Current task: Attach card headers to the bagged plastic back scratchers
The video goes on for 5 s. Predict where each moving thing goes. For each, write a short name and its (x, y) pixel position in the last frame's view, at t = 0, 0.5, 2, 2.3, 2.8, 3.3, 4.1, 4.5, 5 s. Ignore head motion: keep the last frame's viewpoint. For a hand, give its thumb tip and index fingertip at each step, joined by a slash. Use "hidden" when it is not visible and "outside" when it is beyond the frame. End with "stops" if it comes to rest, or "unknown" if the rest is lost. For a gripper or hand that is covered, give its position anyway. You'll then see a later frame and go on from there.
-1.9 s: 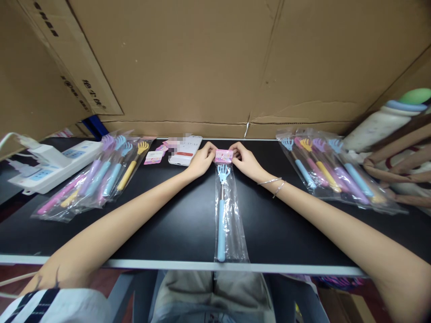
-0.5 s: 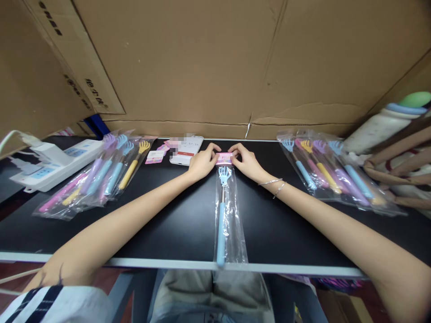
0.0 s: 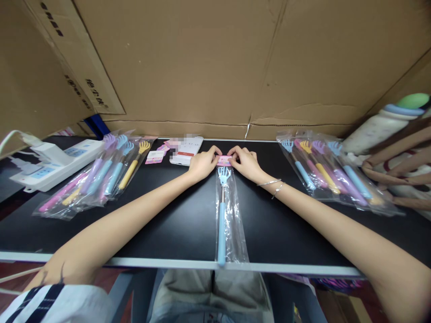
bagged blue back scratcher: (224, 214) (224, 214) (224, 216) (224, 216) (226, 217) (219, 216) (103, 168) stops
left hand: (218, 157)/(220, 156) (216, 158)/(220, 159) (226, 163)/(230, 168) (233, 182)/(235, 185) (213, 208)/(229, 214) (213, 217)/(219, 217) (90, 159)/(114, 159) (91, 162)/(112, 157) (205, 155)/(209, 154)
right hand: (229, 160)/(229, 158) (231, 161)/(228, 162) (233, 161)/(229, 163) (233, 161)/(228, 162) (232, 161)/(228, 161) (235, 154)/(231, 154) (239, 153)/(233, 153) (236, 157)/(232, 158) (237, 157)/(233, 159)

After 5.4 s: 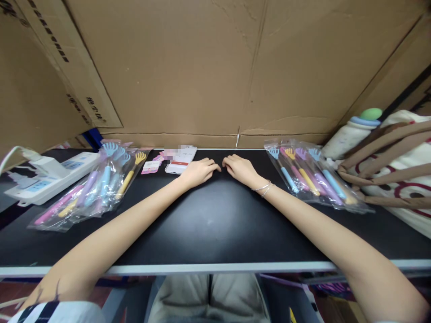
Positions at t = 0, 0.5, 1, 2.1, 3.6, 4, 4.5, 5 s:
bagged blue back scratcher: (284, 170) (284, 170) hidden (234, 192) (218, 202) (215, 209) (215, 216) (215, 217)
right hand: (228, 166)/(224, 168) (260, 149)/(256, 149) unknown

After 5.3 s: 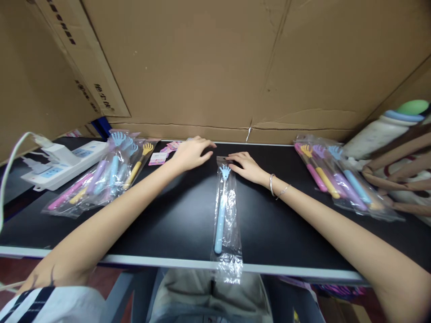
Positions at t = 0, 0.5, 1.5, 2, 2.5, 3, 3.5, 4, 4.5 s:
pink and white header card: (158, 158) (161, 155) (177, 144) (221, 152) (233, 158) stops
left hand: (212, 152)/(214, 148) (159, 159)/(160, 152) (178, 136)/(183, 148) (224, 146)/(222, 155) (237, 159)/(231, 154) (221, 159)/(222, 158) (217, 161)/(221, 159) (219, 160)/(220, 160) (221, 154)/(220, 158)
right hand: (229, 165)/(224, 160) (228, 165)/(224, 160) (228, 165)/(224, 160) (229, 161)/(225, 160) (240, 149)/(235, 160) (239, 154)/(239, 156) stops

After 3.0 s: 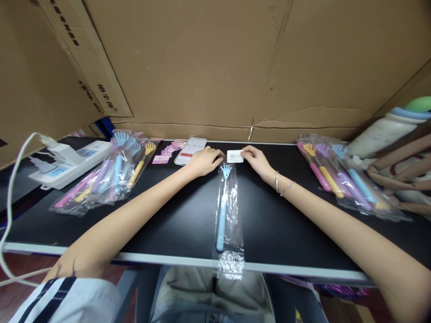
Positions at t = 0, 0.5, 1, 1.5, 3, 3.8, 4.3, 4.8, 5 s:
bagged blue back scratcher: (226, 212) (225, 214) (226, 217) (225, 219) (227, 222) stops
right hand: (240, 153)/(241, 155) (239, 153)/(240, 155) (240, 152)/(241, 153) (238, 153)/(239, 154) (241, 143)/(241, 148) (239, 150)/(242, 151) (236, 151)/(240, 150) stops

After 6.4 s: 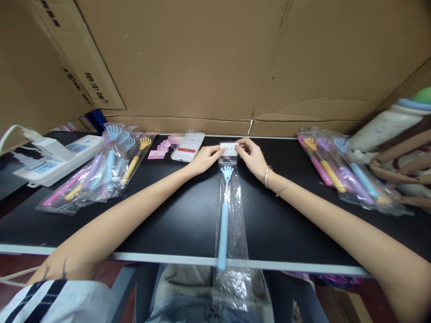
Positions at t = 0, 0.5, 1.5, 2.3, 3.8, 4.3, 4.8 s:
pink and white header card: (229, 149) (228, 151) (227, 154) (226, 156) stops
left hand: (226, 149)/(226, 160) (224, 146)/(225, 157) (224, 147)/(231, 152) stops

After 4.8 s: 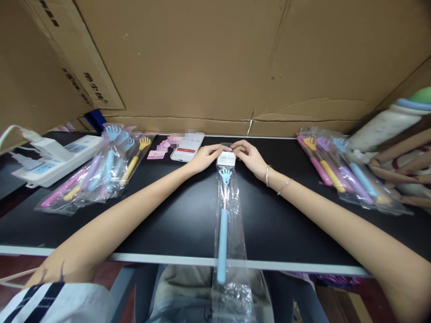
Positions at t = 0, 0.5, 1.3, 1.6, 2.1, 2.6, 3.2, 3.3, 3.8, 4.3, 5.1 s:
bagged blue back scratcher: (226, 226) (225, 224) (225, 218) stops
left hand: (224, 149)/(231, 152) (222, 149)/(228, 150) (224, 154)/(227, 150) (220, 153)/(225, 152) (216, 152)/(220, 153) (221, 152)/(224, 151) (222, 150)/(224, 150) (221, 151)/(224, 150) (221, 156)/(225, 150) (222, 157)/(226, 151) (225, 157)/(226, 151)
right hand: (234, 152)/(232, 149) (231, 153)/(232, 150) (232, 152)/(233, 151) (235, 153)/(232, 153) (236, 152)/(232, 153) (232, 155)/(231, 153) (232, 156)/(231, 153) (232, 156)/(230, 153) (232, 158)/(230, 153) (231, 159)/(229, 154) (231, 160)/(225, 157)

